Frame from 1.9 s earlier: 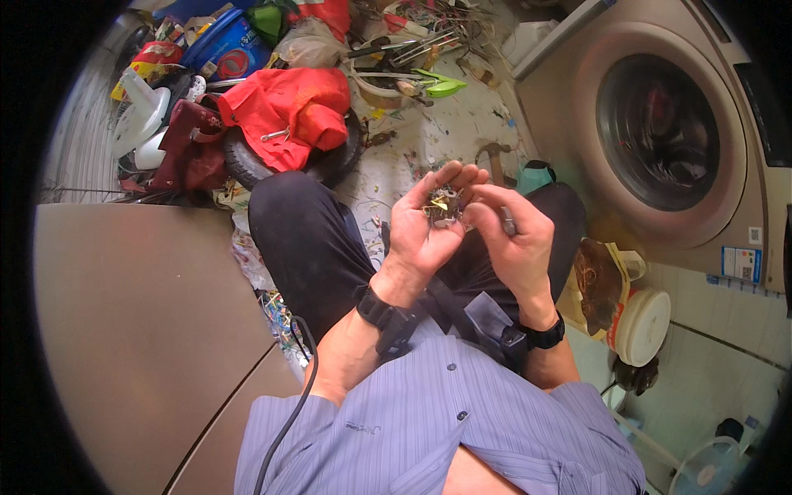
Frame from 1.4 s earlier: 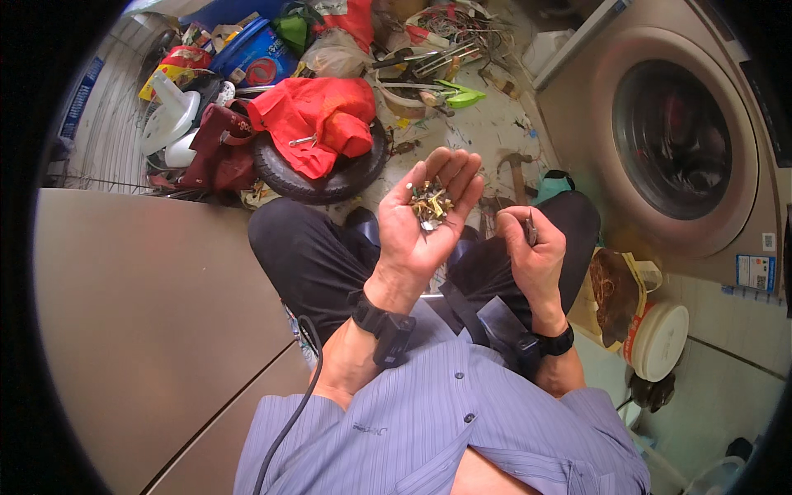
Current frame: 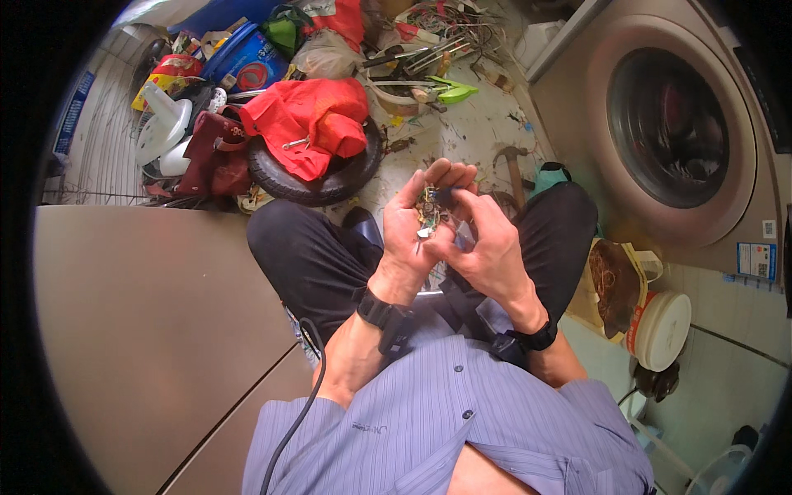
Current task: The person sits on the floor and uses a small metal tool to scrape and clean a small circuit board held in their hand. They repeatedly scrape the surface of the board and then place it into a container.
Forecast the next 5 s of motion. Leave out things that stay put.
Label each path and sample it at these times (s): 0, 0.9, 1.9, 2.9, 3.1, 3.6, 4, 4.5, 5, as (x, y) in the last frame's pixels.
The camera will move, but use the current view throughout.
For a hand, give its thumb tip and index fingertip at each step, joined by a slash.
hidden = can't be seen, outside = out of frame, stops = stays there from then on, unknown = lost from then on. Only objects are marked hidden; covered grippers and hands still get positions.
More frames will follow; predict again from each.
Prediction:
handful of small metal and wire scraps: (431, 208) (432, 200) (430, 201) (436, 203) (434, 204) (442, 207) (444, 209) (463, 217) (473, 223)
metal utility knife: (465, 228) (482, 212) (489, 209) (482, 215) (475, 213) (513, 194) (532, 194) (649, 279) (645, 289)
left hand: (415, 173)/(441, 162) (411, 168)/(439, 156) (409, 170)/(433, 158) (412, 171)/(436, 161) (416, 172)/(441, 163) (423, 175)/(448, 166) (425, 175)/(450, 167) (452, 181)/(475, 176) (467, 187)/(488, 182)
right hand: (435, 238)/(457, 197) (452, 212)/(458, 193) (456, 207)/(457, 196) (460, 211)/(460, 189) (457, 210)/(458, 193) (481, 191)/(482, 191) (504, 184)/(501, 188) (643, 258)/(640, 265) (639, 276)/(641, 277)

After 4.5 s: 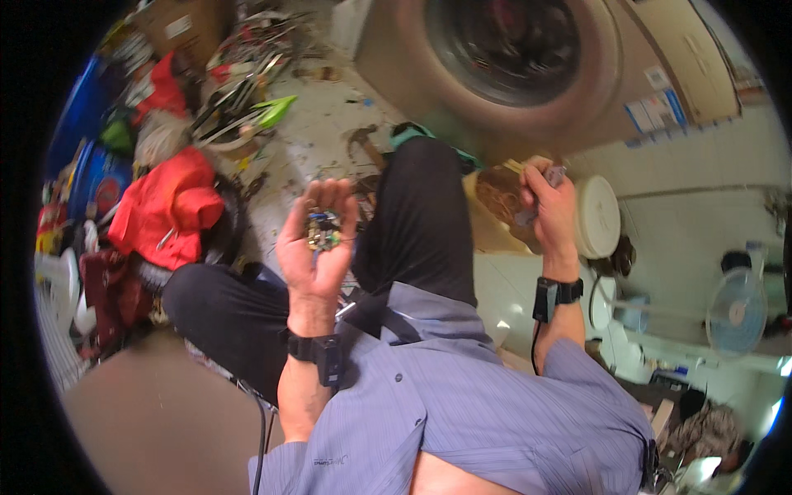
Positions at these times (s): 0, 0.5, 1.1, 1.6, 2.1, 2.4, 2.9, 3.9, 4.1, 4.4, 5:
metal utility knife: (544, 186) (549, 195) (363, 244) (363, 226) (354, 224) (358, 212) (372, 224) (351, 233) (369, 215) (377, 201) (379, 209)
left hand: (297, 202)/(312, 186) (313, 200)/(329, 184) (293, 199)/(334, 170) (292, 203)/(325, 174) (295, 204)/(327, 177) (293, 203)/(323, 175) (290, 206)/(317, 175) (301, 204)/(330, 181) (300, 205)/(329, 183) stops
right hand: (528, 170)/(528, 177) (536, 186)/(539, 185) (345, 248)/(343, 226) (334, 241)/(335, 213) (333, 229)/(336, 210) (336, 213)/(338, 200) (343, 230)/(336, 208) (340, 230)/(336, 219) (343, 219)/(343, 216) (348, 199)/(346, 210) (354, 209)/(341, 207)

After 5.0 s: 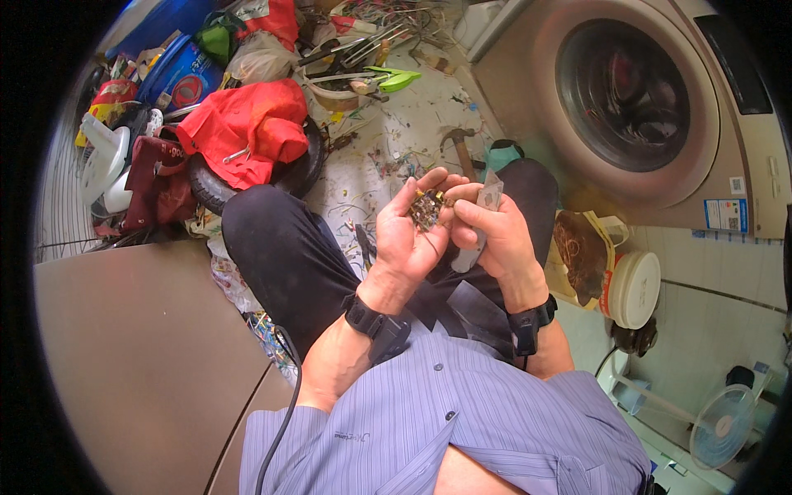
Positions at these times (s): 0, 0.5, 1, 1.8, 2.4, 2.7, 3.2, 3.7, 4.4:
handful of small metal and wire scraps: (426, 209) (445, 212) (449, 214) (447, 212) (437, 207) (433, 210) (436, 212) (430, 212) (427, 210)
metal utility knife: (484, 210) (504, 223) (608, 260) (478, 228) (505, 205) (468, 228) (470, 232) (475, 224) (486, 213)
left hand: (406, 177)/(440, 172) (424, 178)/(457, 176) (437, 181)/(464, 177) (426, 179)/(467, 170) (414, 177)/(450, 164) (416, 177)/(452, 164) (421, 182)/(450, 167) (411, 178)/(448, 166) (401, 176)/(439, 164)
right hand: (461, 201)/(448, 194) (497, 198)/(484, 195) (600, 244)/(599, 237) (457, 224)/(470, 197) (473, 204)/(463, 198) (449, 226)/(452, 203) (441, 233)/(449, 197) (444, 219)/(453, 200) (454, 213)/(450, 206)

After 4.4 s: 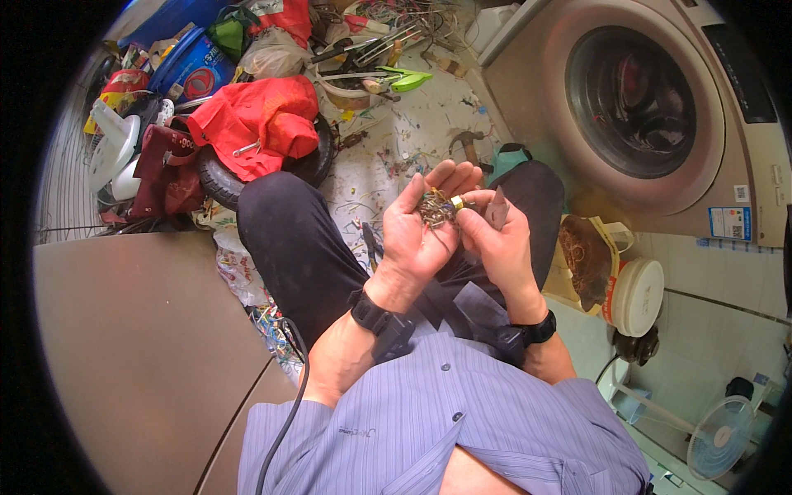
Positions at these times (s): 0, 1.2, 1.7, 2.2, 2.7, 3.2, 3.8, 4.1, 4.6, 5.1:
handful of small metal and wire scraps: (437, 208) (427, 208) (417, 198) (416, 198) (397, 213) (407, 207) (409, 204) (400, 215) (400, 212) (407, 207)
metal utility knife: (495, 213) (453, 226) (445, 221) (468, 207) (505, 200) (447, 226) (464, 208) (497, 207) (496, 216) (495, 218)
left hand: (412, 174)/(450, 163) (408, 172)/(447, 159) (395, 169)/(439, 154) (393, 173)/(427, 158) (381, 174)/(409, 157) (388, 170)/(427, 154) (390, 174)/(422, 158) (382, 184)/(409, 173) (384, 178)/(406, 167) (389, 177)/(411, 168)
right hand: (463, 212)/(459, 205) (436, 222)/(440, 198) (425, 218)/(430, 190) (440, 198)/(437, 178) (476, 190)/(469, 189) (421, 232)/(428, 198) (438, 200)/(436, 185) (469, 191)/(463, 191) (469, 203)/(466, 207) (472, 206)/(469, 209)

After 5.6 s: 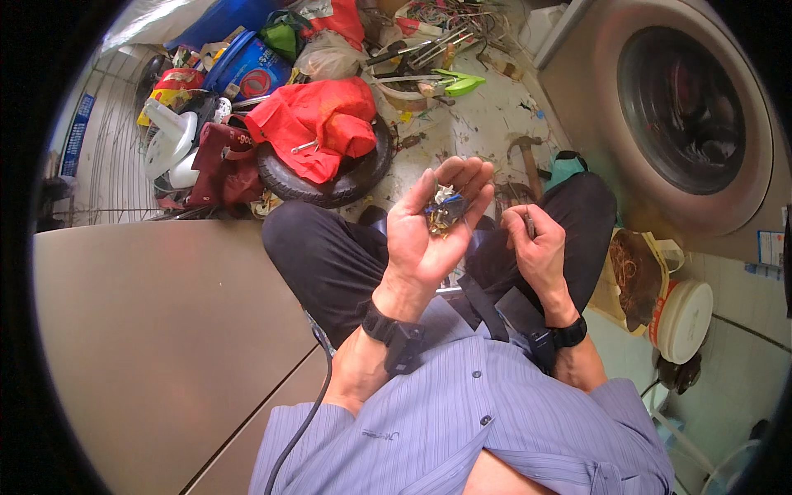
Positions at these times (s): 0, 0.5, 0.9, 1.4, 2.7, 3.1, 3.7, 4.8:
metal utility knife: (530, 228) (520, 225) (521, 228) (519, 230) (505, 225) (506, 226) (506, 228) (495, 227)
right hand: (507, 216)/(507, 217) (499, 214)/(500, 214) (498, 218)/(499, 217) (499, 218)/(500, 217) (490, 216)/(491, 217) (489, 217)/(491, 217) (488, 220)/(489, 220) (480, 220)/(484, 220)

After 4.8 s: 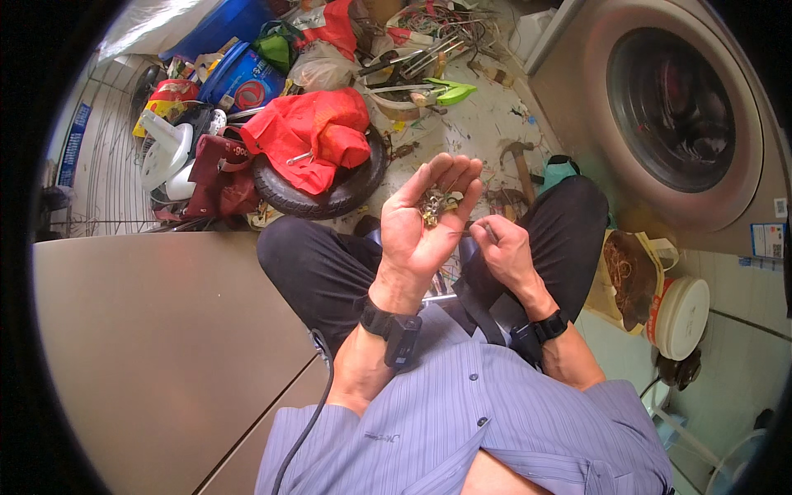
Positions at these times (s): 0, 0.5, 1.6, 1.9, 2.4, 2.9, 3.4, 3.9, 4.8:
handful of small metal and wire scraps: (437, 205) (438, 207) (423, 211) (423, 211) (431, 222) (431, 216) (425, 201) (436, 212) (449, 219)
left hand: (419, 175)/(440, 166) (415, 174)/(448, 168) (411, 181)/(433, 172) (407, 177)/(428, 169) (415, 190)/(437, 182) (419, 183)/(440, 171) (413, 173)/(433, 166) (420, 177)/(441, 170) (421, 182)/(465, 170)
right hand: (475, 227)/(479, 227) (471, 228)/(475, 227) (471, 230)/(474, 228) (470, 229)/(474, 226) (468, 233)/(474, 230) (464, 232)/(470, 229) (464, 235)/(468, 231) (464, 234)/(470, 231) (458, 235)/(471, 210)

